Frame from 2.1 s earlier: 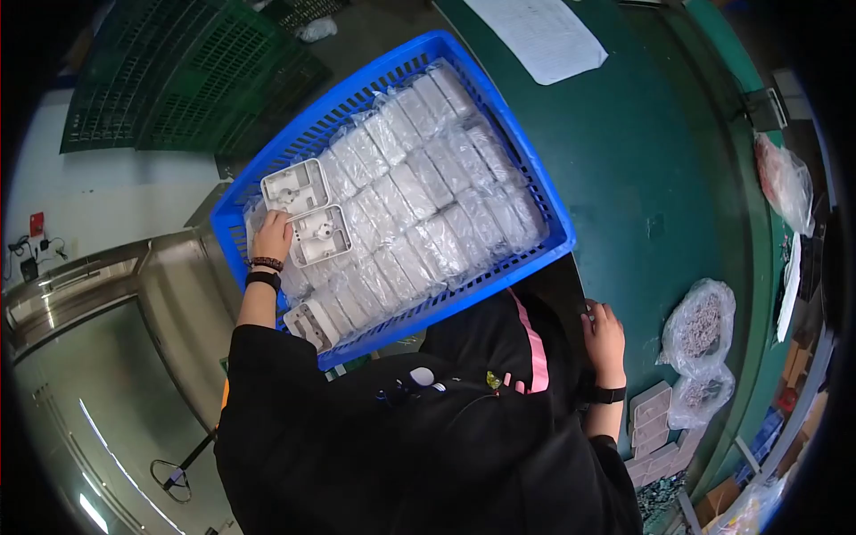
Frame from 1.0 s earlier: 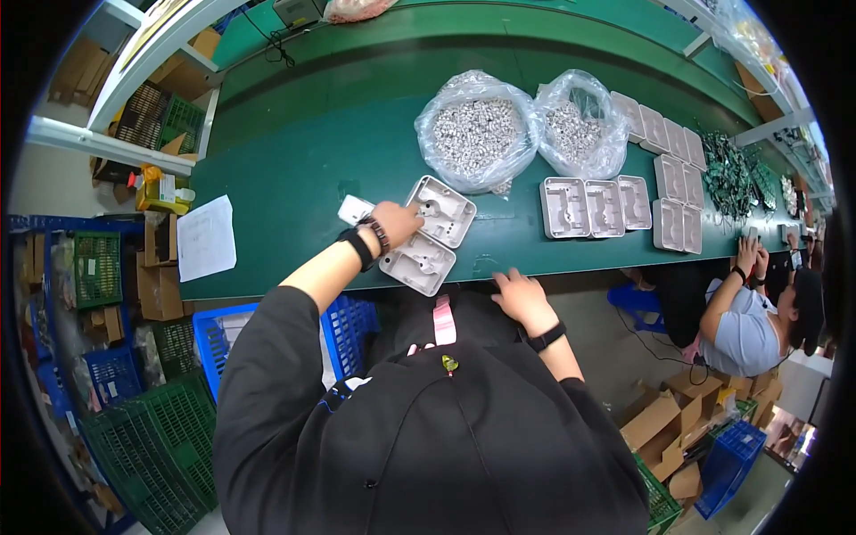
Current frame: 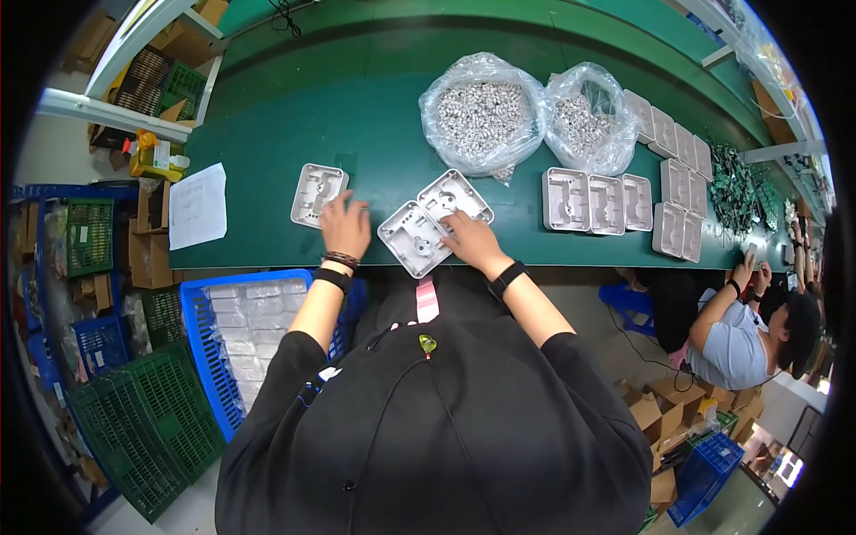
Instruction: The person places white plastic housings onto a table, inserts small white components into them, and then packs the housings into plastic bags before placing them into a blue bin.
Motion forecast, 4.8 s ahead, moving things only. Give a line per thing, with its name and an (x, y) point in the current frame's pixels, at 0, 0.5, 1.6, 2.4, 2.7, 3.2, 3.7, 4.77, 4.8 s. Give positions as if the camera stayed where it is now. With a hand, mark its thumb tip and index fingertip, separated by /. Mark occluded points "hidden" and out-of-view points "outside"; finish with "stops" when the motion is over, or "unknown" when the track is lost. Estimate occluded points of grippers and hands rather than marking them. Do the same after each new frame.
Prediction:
white plastic housing: (455, 202) (476, 212) (524, 199) (531, 203) stops
white plastic housing: (415, 239) (392, 231) (482, 201) stops
white plastic housing: (318, 195) (318, 195) (334, 201) (431, 200) stops
white plastic housing: (350, 463) (350, 463) (350, 463) (350, 463) (350, 463) (345, 459) (294, 280) (376, 209) (376, 209)
left hand: (356, 209)/(357, 200) (373, 207)/(365, 202) (352, 226)/(343, 201) (355, 257)/(345, 244) (273, 432)/(264, 429) (299, 474)/(297, 467) (231, 286)/(234, 274) (265, 211)/(283, 166) (260, 205)/(276, 159)
right hand: (445, 237)/(447, 224) (497, 217)/(492, 206) (521, 223)/(530, 208) (460, 263)/(458, 247) (363, 320)/(350, 312) (266, 345)/(252, 341) (357, 266)/(350, 248) (583, 113)/(540, 33) (580, 99)/(526, 11)

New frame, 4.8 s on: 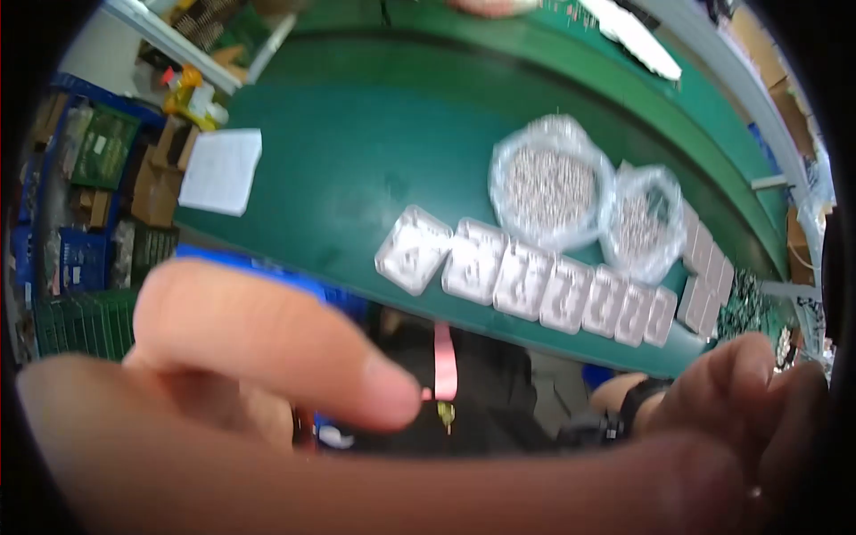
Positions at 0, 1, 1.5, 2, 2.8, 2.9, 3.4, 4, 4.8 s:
white plastic housing: (413, 250) (413, 250) (413, 250) (413, 250) (413, 250) (422, 253) (410, 249) (438, 259) (438, 259)

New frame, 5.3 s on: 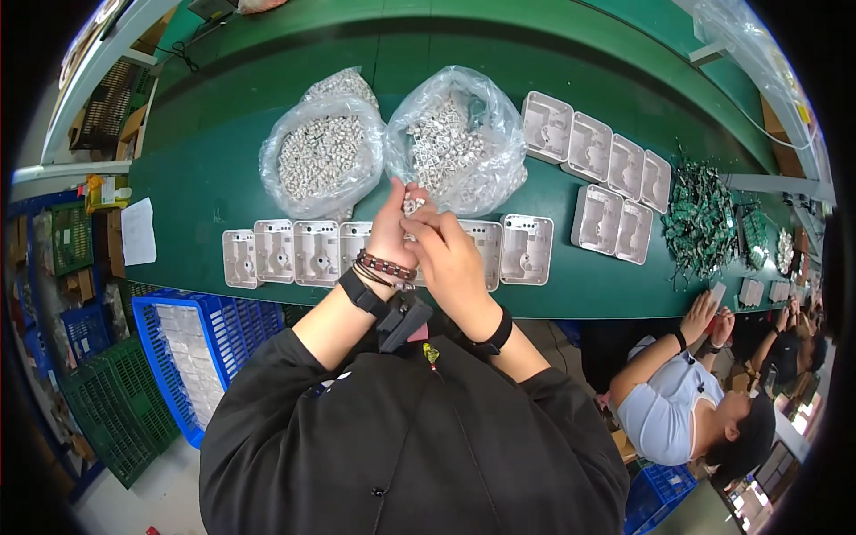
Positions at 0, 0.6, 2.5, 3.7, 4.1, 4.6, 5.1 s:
handful of small white components: (413, 207) (452, 256) (449, 264) (402, 276) (412, 277) (429, 288) (439, 267)
left hand: (392, 173)/(411, 186) (468, 228)/(467, 237) (463, 241)/(461, 258) (414, 248)/(435, 266) (421, 249)/(448, 266) (443, 268)/(448, 284) (439, 251)/(443, 266)
right hand: (418, 249)/(413, 222) (493, 247)/(497, 239) (508, 246)/(509, 241) (529, 234)/(529, 228) (500, 246)/(496, 234) (450, 279)/(451, 271) (444, 267)/(448, 260)

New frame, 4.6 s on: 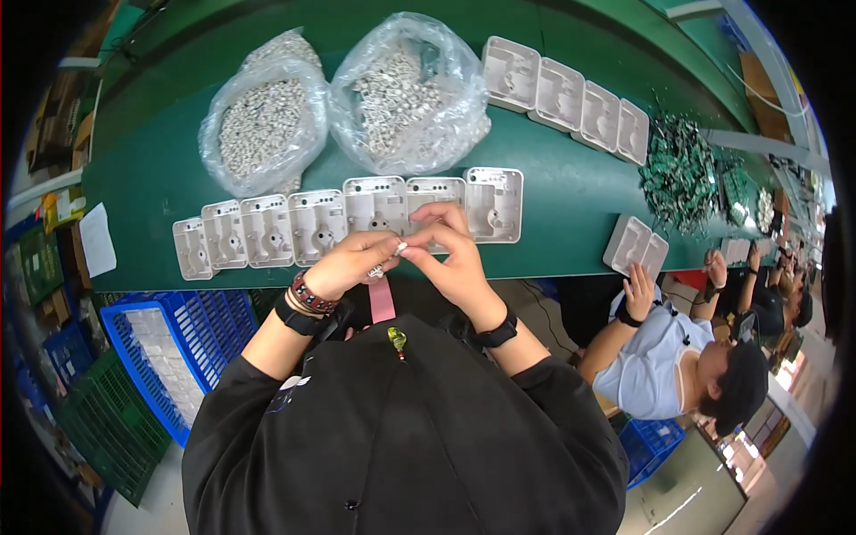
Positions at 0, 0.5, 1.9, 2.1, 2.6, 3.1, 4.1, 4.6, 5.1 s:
handful of small white components: (381, 263) (392, 237) (269, 261) (268, 275) (292, 282) (320, 282) (341, 265) (343, 255) (310, 266)
left hand: (396, 239)/(404, 256) (390, 219)/(397, 235) (256, 239)/(269, 233) (252, 247)/(272, 241) (280, 256)/(301, 257) (342, 278)/(343, 273) (342, 267)/(344, 277) (341, 259)/(343, 268) (340, 272)/(339, 276)
right hand: (405, 252)/(406, 242) (398, 236)/(402, 228) (426, 211)/(418, 204) (427, 210)/(418, 199) (431, 215)/(420, 200) (353, 286)/(348, 273) (418, 219)/(419, 200) (415, 207)/(413, 190) (355, 273)/(347, 266)

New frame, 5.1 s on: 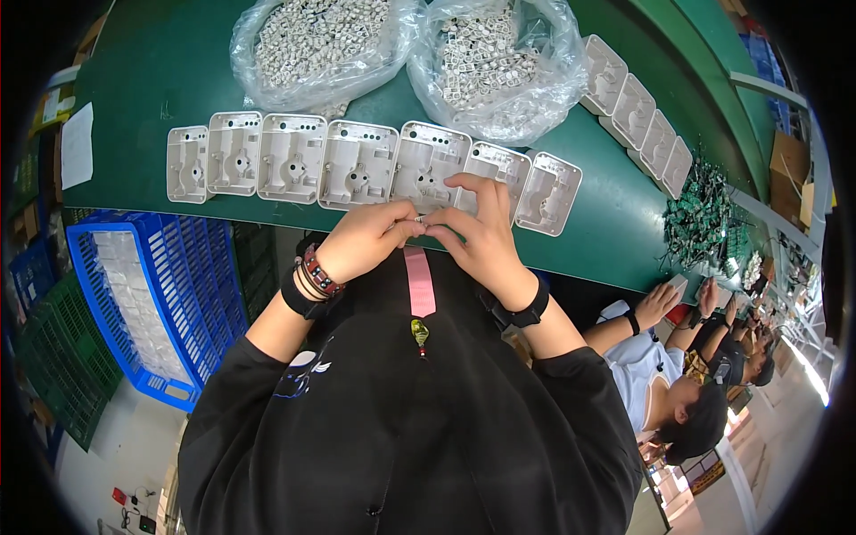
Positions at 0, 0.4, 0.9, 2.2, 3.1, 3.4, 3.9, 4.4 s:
handful of small white components: (378, 209) (339, 213) (294, 218) (258, 212) (225, 221) (222, 246) (235, 218) (226, 181)
left hand: (419, 226)/(410, 229) (368, 198)/(374, 203) (293, 189)/(306, 189) (261, 164)/(284, 191) (236, 187)/(247, 212) (234, 233)/(246, 250) (247, 227)/(253, 221) (234, 182)/(245, 179)
right hand: (437, 231)/(434, 221) (431, 175)/(435, 167) (427, 147)/(427, 140) (260, 240)/(248, 222) (261, 242)/(249, 240) (273, 230)/(256, 231) (259, 228)/(256, 215) (294, 160)/(294, 147)

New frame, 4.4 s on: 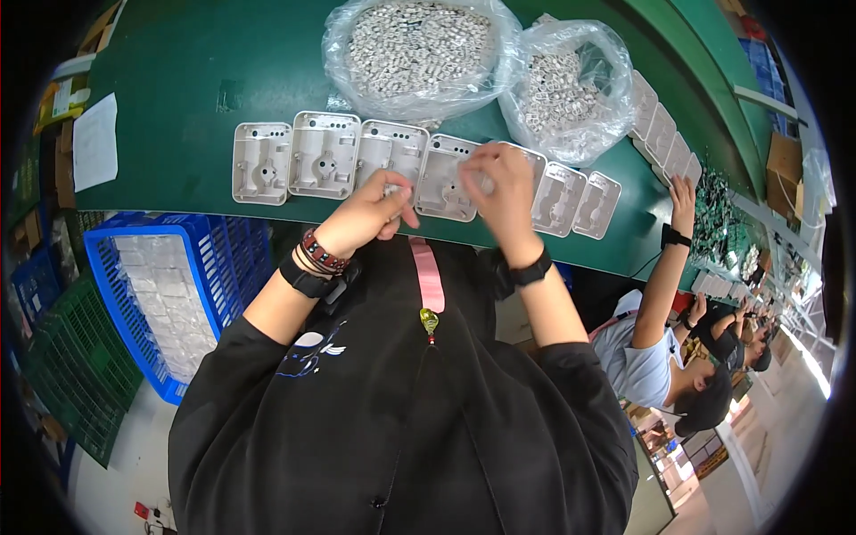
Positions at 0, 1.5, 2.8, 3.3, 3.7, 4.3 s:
handful of small white components: (393, 194) hidden (223, 189) (224, 212) (234, 201) (178, 205)
left hand: (408, 196)/(413, 194) (333, 203)/(331, 209) (221, 185)/(232, 181) (234, 192)/(245, 180) (239, 191)/(248, 187) (176, 182)/(183, 167)
right hand: (461, 183)/(465, 173) (339, 212)/(340, 202) (264, 175)/(252, 157) (234, 202)/(227, 192) (239, 202)/(235, 193) (285, 131)/(286, 127)

